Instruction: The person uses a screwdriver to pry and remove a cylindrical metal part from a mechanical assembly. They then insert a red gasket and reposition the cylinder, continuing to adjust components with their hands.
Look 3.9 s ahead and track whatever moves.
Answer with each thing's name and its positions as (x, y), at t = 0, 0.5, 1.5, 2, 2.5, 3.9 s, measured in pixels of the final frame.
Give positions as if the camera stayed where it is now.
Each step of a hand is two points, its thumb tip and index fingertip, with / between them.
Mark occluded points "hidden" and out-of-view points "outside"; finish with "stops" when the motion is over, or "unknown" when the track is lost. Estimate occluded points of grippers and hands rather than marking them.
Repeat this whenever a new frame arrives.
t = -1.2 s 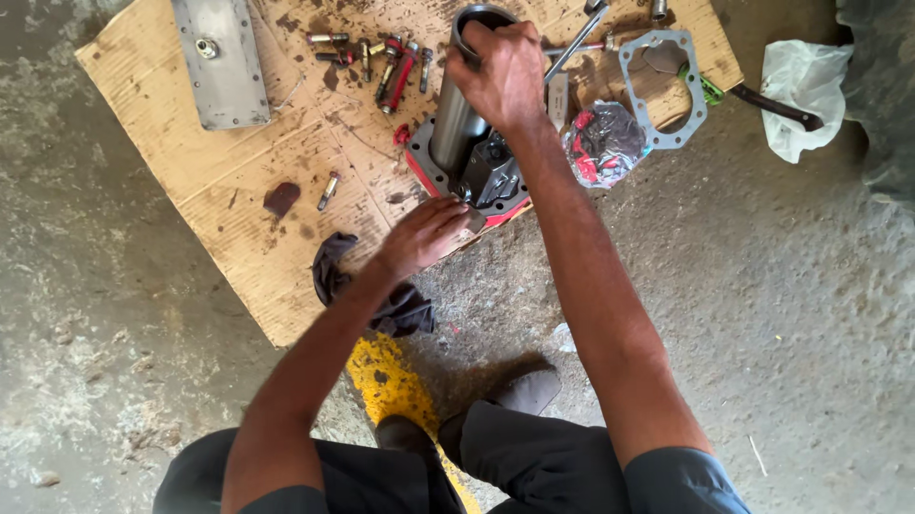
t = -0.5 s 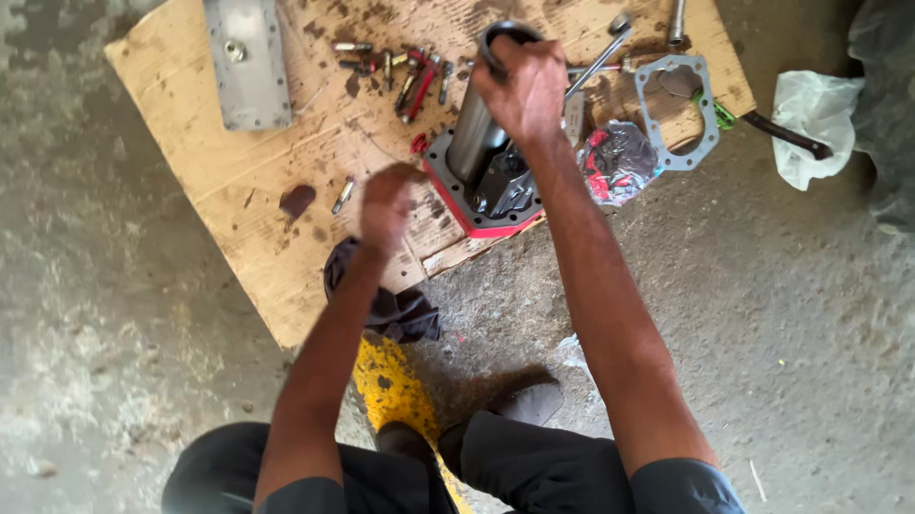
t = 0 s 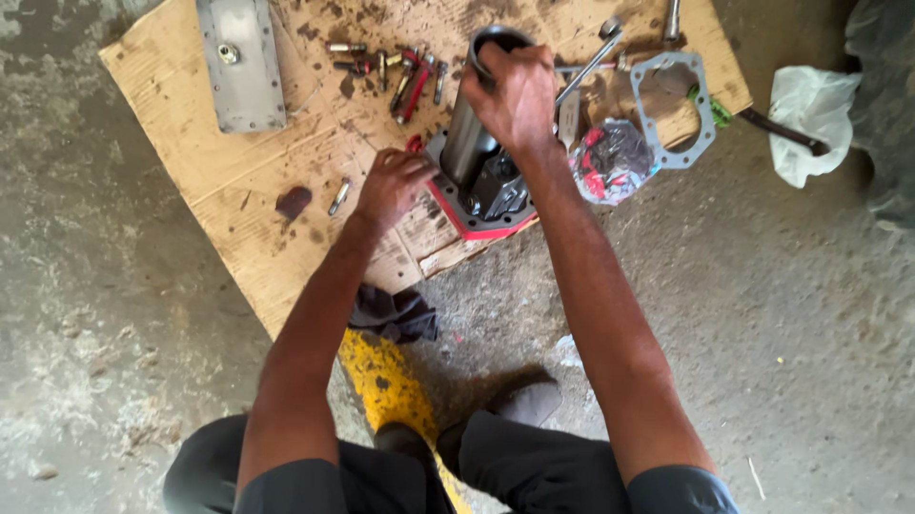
left hand: (425, 192)/(441, 178) (439, 198)/(457, 191) (424, 190)/(440, 177) (421, 172)/(433, 157) (419, 180)/(438, 149) (422, 158)/(437, 128)

